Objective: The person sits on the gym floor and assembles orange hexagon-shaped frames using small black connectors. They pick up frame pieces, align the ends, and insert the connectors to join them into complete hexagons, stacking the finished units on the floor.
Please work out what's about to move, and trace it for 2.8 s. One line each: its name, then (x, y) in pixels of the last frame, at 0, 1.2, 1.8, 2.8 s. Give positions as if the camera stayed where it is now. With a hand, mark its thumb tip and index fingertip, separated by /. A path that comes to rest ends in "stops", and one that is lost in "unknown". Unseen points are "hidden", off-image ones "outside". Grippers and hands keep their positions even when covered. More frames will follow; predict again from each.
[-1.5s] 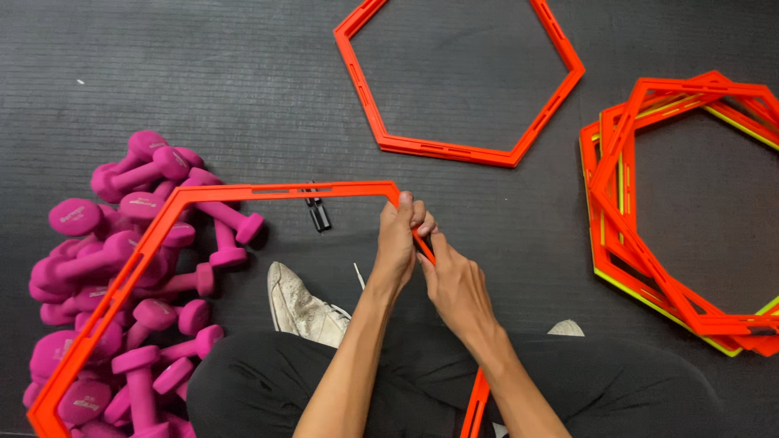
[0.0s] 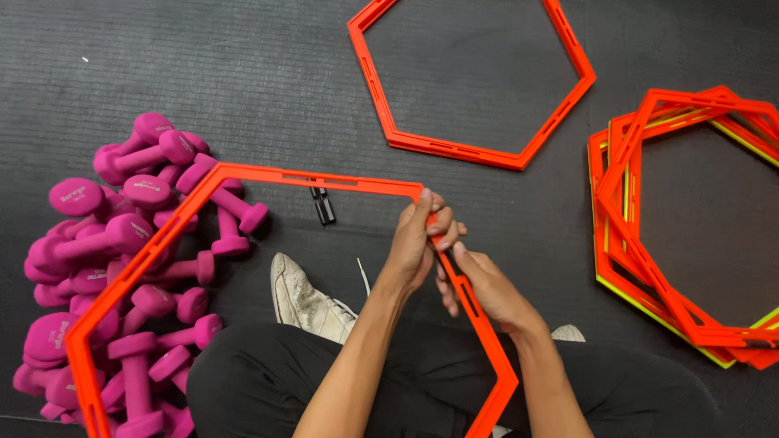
orange hexagon frame: (292, 347) (281, 359) (253, 356) (248, 338)
left hand: (427, 187)/(438, 206) (406, 176)/(414, 205) (401, 175)/(415, 203) (406, 170)/(416, 205)
right hand: (452, 240)/(442, 278) (436, 248)/(436, 288) (433, 251)/(425, 285) (430, 263)/(449, 304)

